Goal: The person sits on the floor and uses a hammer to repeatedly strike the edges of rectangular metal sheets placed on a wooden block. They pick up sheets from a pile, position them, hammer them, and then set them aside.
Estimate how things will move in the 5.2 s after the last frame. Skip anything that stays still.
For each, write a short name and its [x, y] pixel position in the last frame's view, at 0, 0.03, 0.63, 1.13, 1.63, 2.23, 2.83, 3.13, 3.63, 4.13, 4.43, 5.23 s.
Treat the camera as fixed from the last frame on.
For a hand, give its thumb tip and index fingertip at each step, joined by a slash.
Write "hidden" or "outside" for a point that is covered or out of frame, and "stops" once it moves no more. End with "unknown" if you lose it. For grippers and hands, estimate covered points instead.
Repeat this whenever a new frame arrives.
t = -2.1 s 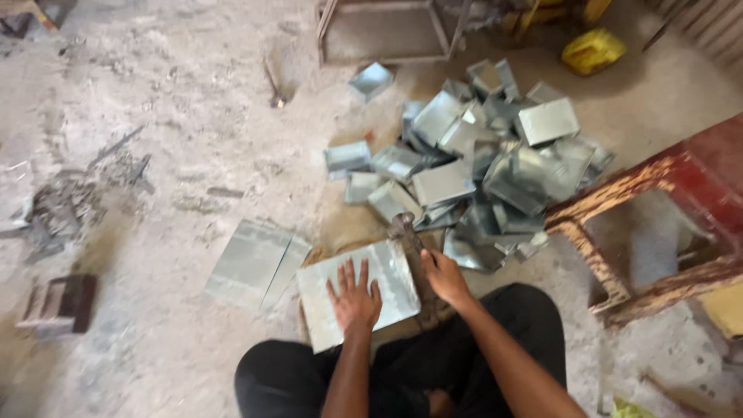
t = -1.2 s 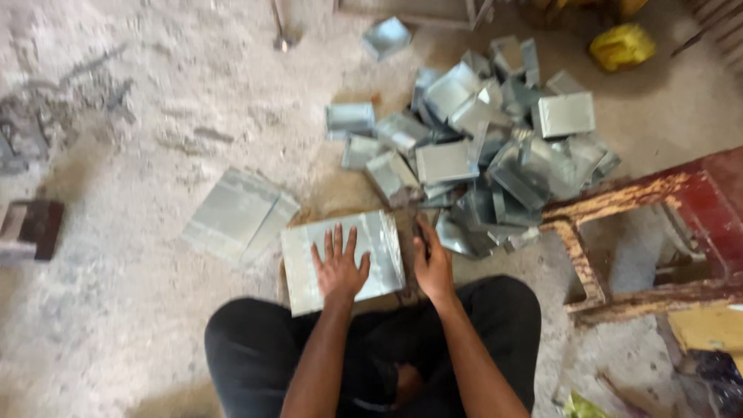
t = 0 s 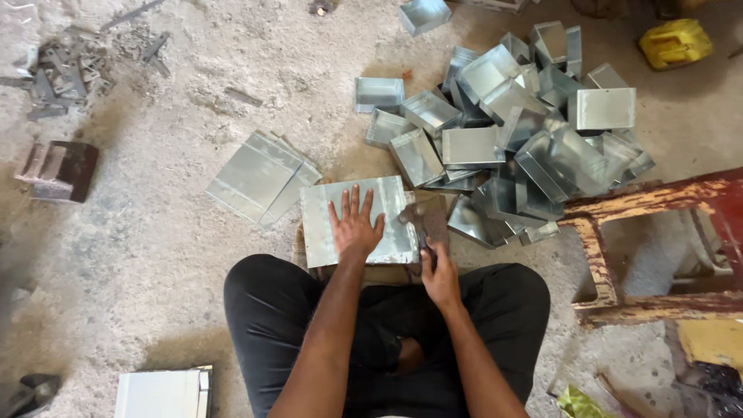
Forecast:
metal hammer: [423, 236] [421, 234] [425, 251] [406, 261] [428, 277] [421, 269] [438, 262] [427, 255] [429, 249] [427, 254] stops
grooved metal sheet: [355, 222] [354, 222] [353, 220] [354, 218] [356, 214] [318, 187] [274, 152] stops
left hand: [381, 217]/[368, 190] [380, 216]/[368, 190] [366, 216]/[364, 191] [355, 218]/[358, 196] [334, 214]/[317, 197] [262, 209]/[266, 212] [222, 313]/[189, 309] [210, 403]/[171, 401] [218, 383]/[200, 364] [213, 357]/[204, 340] [213, 366]/[199, 349] [196, 366]/[152, 372]
right hand: [425, 251]/[429, 243] [426, 252]/[431, 244] [435, 267]/[441, 260] [412, 278]/[416, 263] [418, 287]/[427, 276] [410, 286]/[422, 262] [422, 278]/[437, 256] [414, 271]/[431, 249] [414, 265]/[432, 240] [414, 271]/[430, 250] stops

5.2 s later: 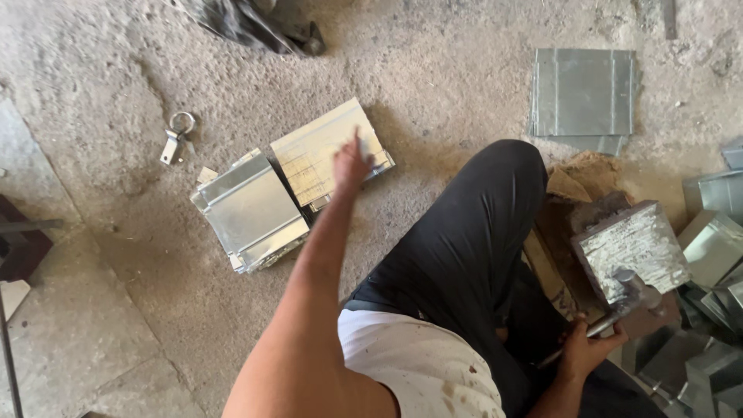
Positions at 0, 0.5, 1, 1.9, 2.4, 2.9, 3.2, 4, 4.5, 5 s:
metal sheet with one creased edge: [325, 151] [324, 150] [332, 155] [331, 156] [329, 157] [264, 127] [180, 169] [170, 293] stops
grooved metal sheet: hidden hidden hidden hidden hidden [331, 161] [331, 161] [331, 161] [339, 153] [421, 90]
left hand: [373, 159]/[354, 129] [327, 160]/[295, 124] [338, 164]/[306, 133] [342, 153]/[317, 133] [362, 177]/[362, 156] [232, 127]/[235, 121] [161, 185]/[165, 180] [341, 201]/[332, 185] [346, 188]/[347, 180] [374, 114]/[370, 108]
right hand: [581, 312]/[613, 318] [584, 317]/[613, 320] [585, 313]/[618, 316] [581, 304]/[616, 307] [577, 301]/[615, 312] [580, 303]/[611, 311] [580, 302]/[610, 311] [589, 304]/[619, 311] [587, 306]/[619, 315] [586, 315]/[592, 325]

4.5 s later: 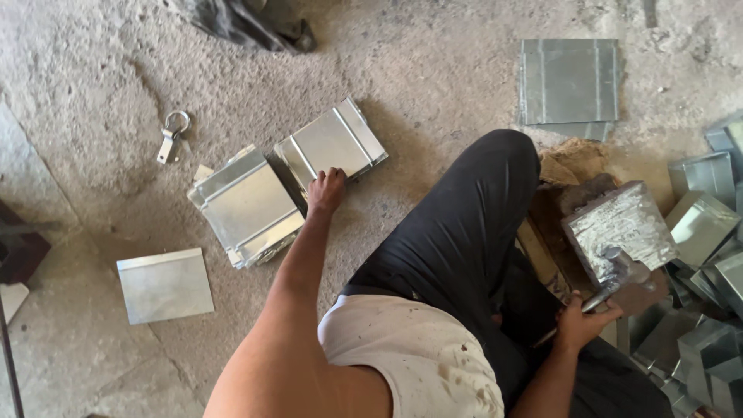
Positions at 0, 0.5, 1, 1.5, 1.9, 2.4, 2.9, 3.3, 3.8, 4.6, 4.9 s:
metal hammer: [600, 295] [591, 305] [579, 294] [587, 296] [587, 292] [580, 293] outside [670, 328] [687, 348] [611, 292] outside
grooved metal sheet: [332, 146] [410, 79] [618, 184] [657, 198] [654, 200] [651, 199] [670, 204] [671, 203] [654, 206] [647, 207] [644, 210]
left hand: [339, 182]/[341, 174] [365, 105]/[361, 100] [589, 153]/[567, 133] [621, 178]/[603, 153] [626, 189]/[604, 166] [624, 187]/[601, 166] [641, 190]/[623, 170] [637, 188]/[622, 165] [626, 188]/[610, 163] [621, 186]/[605, 167] [618, 190]/[601, 169]
right hand: [576, 290]/[606, 297] [575, 298]/[581, 308] [585, 302]/[564, 290] [584, 300]/[566, 298] [576, 295]/[572, 294] [577, 301]/[562, 297] outside [662, 327]/[640, 324] [674, 359]/[666, 344] [602, 309]/[589, 308] outside

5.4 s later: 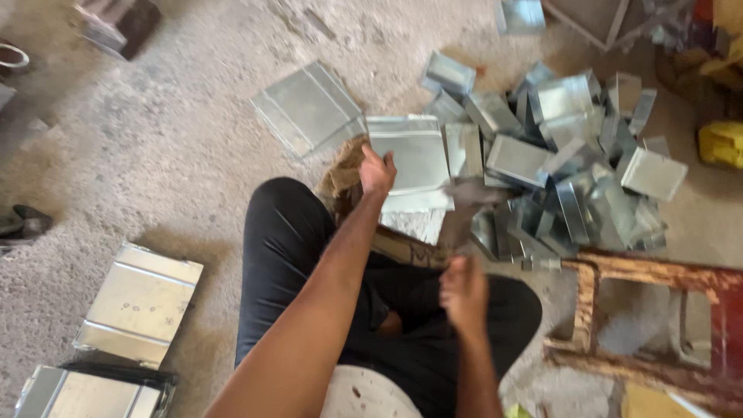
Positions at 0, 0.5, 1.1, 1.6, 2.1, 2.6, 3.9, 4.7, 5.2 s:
metal hammer: [462, 235] [442, 265] [560, 352] [582, 281] [451, 227] [444, 242] [470, 255] [451, 234] [476, 247]
left hand: [391, 155]/[371, 149] [390, 156]/[371, 152] [392, 152]/[375, 149] [388, 150]/[370, 144] [386, 152]/[369, 147] [387, 152]/[371, 148] [413, 169]/[410, 149] stops
right hand: [462, 257]/[448, 260] [450, 289]/[445, 273] [503, 328]/[502, 304] [518, 297]/[505, 280] [453, 257]/[438, 261] [436, 262]/[435, 267] [469, 272]/[461, 273] [451, 258]/[441, 264] [467, 256]/[457, 260]

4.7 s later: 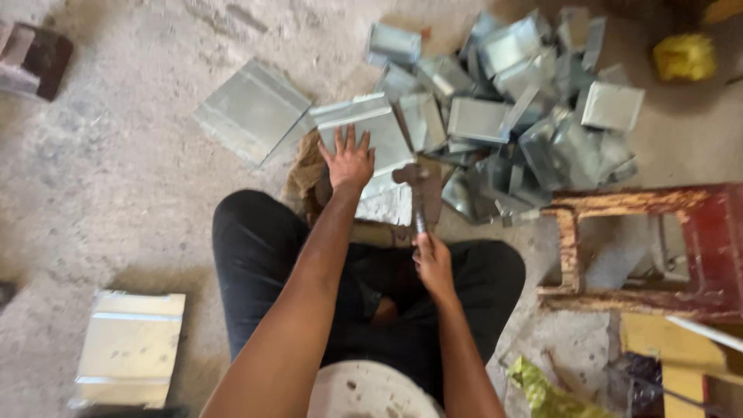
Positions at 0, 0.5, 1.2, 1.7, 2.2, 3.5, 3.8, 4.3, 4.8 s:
metal hammer: [419, 209] [444, 218] [421, 202] [431, 184] [426, 192] [396, 205] [449, 205] [444, 210] [474, 207]
left hand: [373, 149]/[368, 131] [370, 149]/[366, 131] [376, 153]/[365, 128] [376, 155]/[365, 126] [374, 162]/[360, 134] [365, 154]/[352, 133] [362, 153]/[350, 133] [348, 152]/[355, 137] [351, 163]/[362, 140]
right hand: [423, 234]/[416, 241] [437, 230]/[430, 235] [429, 219]/[420, 232] [435, 209]/[425, 221] [432, 217]/[424, 235] [406, 229]/[403, 242] [438, 236]/[423, 245] [439, 243]/[423, 249] [461, 244]/[440, 244]

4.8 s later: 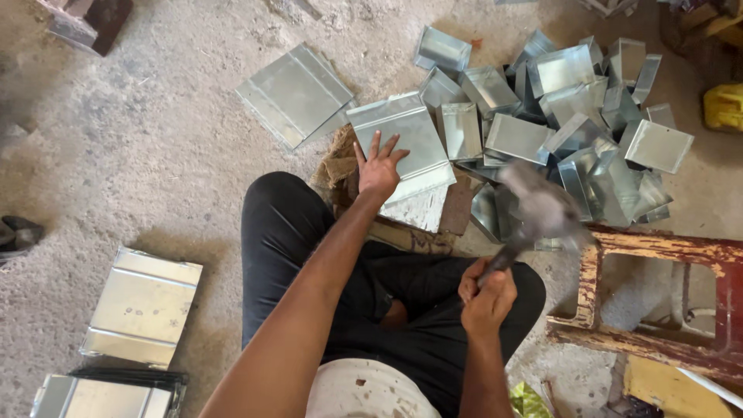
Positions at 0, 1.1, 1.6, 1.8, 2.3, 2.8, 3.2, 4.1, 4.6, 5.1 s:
metal hammer: [514, 244] [499, 242] [460, 227] [442, 249] [459, 223] [460, 218] [456, 207] [456, 242] [452, 243] [450, 244]
grooved metal sheet: [401, 147] [403, 147] [402, 148] [401, 142] [402, 141] [399, 145] [398, 146] [407, 141] [404, 178] [391, 189]
left hand: [390, 173]/[406, 153] [384, 175]/[409, 160] [386, 175]/[409, 157] [386, 172]/[406, 152] [386, 168]/[408, 153] [384, 169]/[406, 156] [382, 172]/[404, 155] [388, 160]/[358, 112] [376, 174]/[361, 147] [365, 183]/[353, 173]
right hand: [495, 278]/[471, 273] [479, 277]/[461, 275] [451, 266]/[438, 272] [422, 262]/[420, 268] [448, 242]/[440, 252] [457, 238]/[449, 251] [450, 230]/[443, 239] [436, 254]/[437, 263] stops

